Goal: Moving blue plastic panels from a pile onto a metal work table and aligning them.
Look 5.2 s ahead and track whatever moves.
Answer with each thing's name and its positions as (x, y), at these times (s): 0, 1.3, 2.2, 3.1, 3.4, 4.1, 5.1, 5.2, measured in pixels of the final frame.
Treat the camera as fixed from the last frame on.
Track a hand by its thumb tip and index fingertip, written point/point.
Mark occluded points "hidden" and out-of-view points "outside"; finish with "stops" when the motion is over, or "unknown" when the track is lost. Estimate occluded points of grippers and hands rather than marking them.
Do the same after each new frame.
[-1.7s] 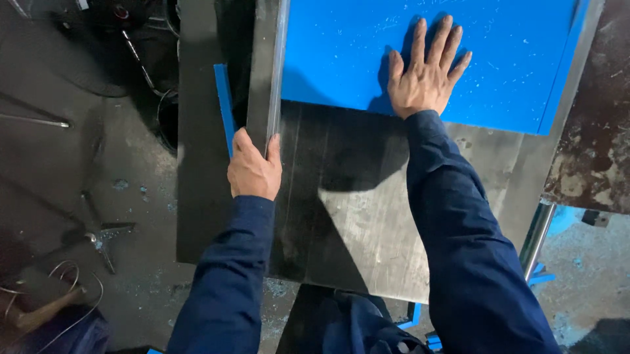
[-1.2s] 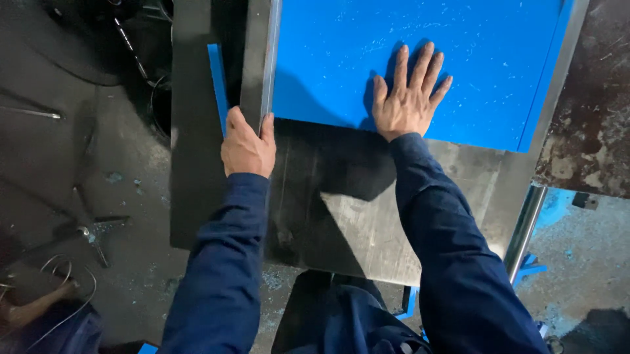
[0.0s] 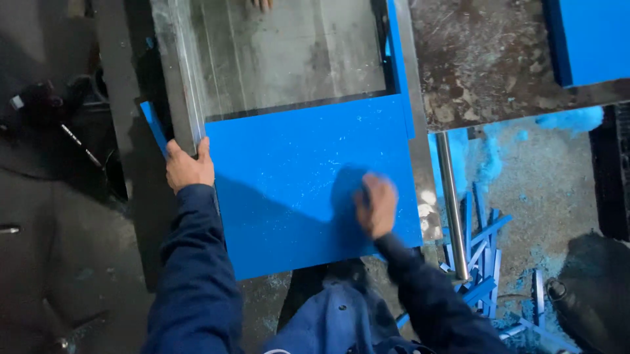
small blue plastic panel: (310, 187) (316, 181) (378, 207) outside outside outside hidden hidden
left hand: (204, 139)/(172, 141) (236, 224)/(210, 220) (289, 250)/(284, 254) (588, 140)/(573, 129) (453, 254)/(441, 257) (331, 276)/(328, 270) outside outside
right hand: (359, 193)/(368, 175) (417, 234)/(402, 237) (473, 235)/(459, 236) (528, 284)/(518, 287) (470, 322)/(470, 318) outside outside (159, 351)/(157, 338)

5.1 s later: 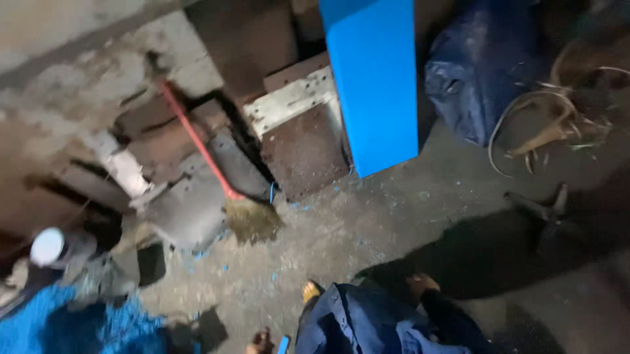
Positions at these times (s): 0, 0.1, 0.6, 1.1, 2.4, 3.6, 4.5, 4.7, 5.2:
long blue plastic panel: (374, 84) (374, 84) (374, 84) (374, 84) (357, 78) (351, 46) (332, 178) (333, 171) (327, 165)
left hand: (260, 324)/(258, 329) (260, 285)/(255, 289) (321, 110)/(307, 105) (296, 73)/(282, 61) (314, 125)/(298, 127) (278, 94)/(265, 97) (224, 172)/(215, 180) (224, 182)/(217, 191) (225, 207)/(221, 220)
right hand: (405, 278)/(409, 278) (424, 292)/(429, 296) (475, 240)/(479, 240) (439, 79)/(435, 67) (433, 11)/(430, 9) (410, 25)/(413, 33) (398, 150)/(392, 154) (396, 154)/(388, 158) (403, 157)/(394, 164)

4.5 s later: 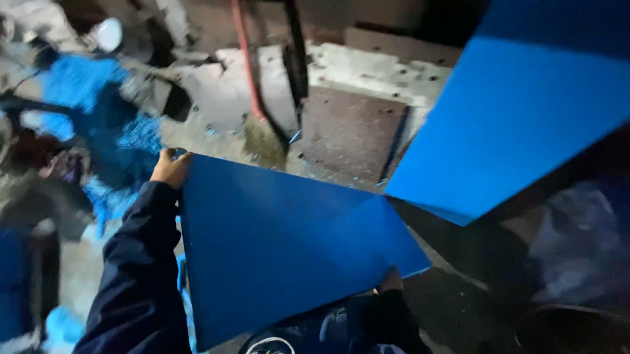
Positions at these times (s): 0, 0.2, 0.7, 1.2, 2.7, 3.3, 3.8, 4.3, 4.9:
long blue plastic panel: (290, 246) (301, 238) (295, 239) (228, 279) outside outside outside hidden hidden
left hand: (187, 156)/(177, 155) (185, 163)/(174, 165) (144, 201)/(135, 209) outside outside outside outside outside outside
right hand: (392, 264)/(384, 260) (387, 266)/(378, 259) (385, 281)/(374, 276) unknown

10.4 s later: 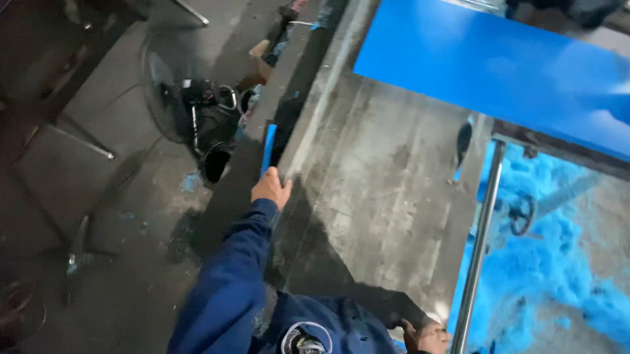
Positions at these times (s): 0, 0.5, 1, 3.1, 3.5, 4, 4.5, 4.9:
right hand: (404, 323)/(447, 329) (417, 316)/(458, 319) (417, 320)/(457, 325) (420, 321)/(439, 319) (420, 323)/(454, 325) (431, 329)/(474, 331) (433, 331)/(477, 333) (448, 312)/(461, 305)

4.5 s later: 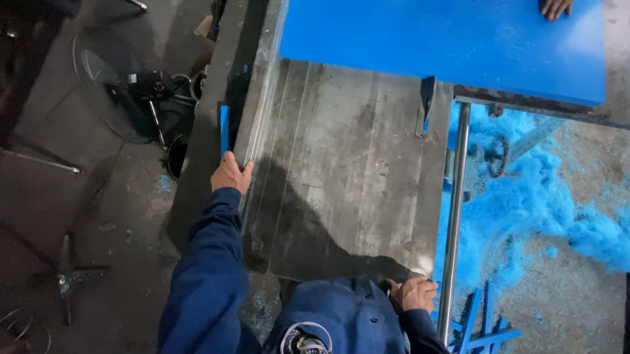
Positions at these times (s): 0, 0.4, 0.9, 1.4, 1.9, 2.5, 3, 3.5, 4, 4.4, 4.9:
long blue plastic panel: (443, 41) (443, 41) (443, 41) (380, 63) (386, 69) (404, 88) (386, 94) (377, 99) (374, 99) (364, 99) (359, 152)
left hand: (248, 164)/(226, 155) (249, 163)/(228, 154) (253, 164)/(235, 158) (251, 163)/(233, 157) (251, 160)/(232, 152) (248, 165)/(228, 157) (253, 150)/(233, 143) (254, 139)/(237, 131) (262, 123)/(243, 117) (284, 114)/(272, 92) (315, 179)/(310, 156)
right hand: (388, 282)/(428, 277) (392, 261)/(407, 253) (352, 86)/(366, 71) (342, 48)/(360, 32) (336, 60)/(352, 43) (346, 66)/(360, 47) (345, 74)/(361, 56) (340, 86)/(356, 68) (337, 94)/(353, 75) (336, 109)/(350, 88) (331, 184)/(348, 162)

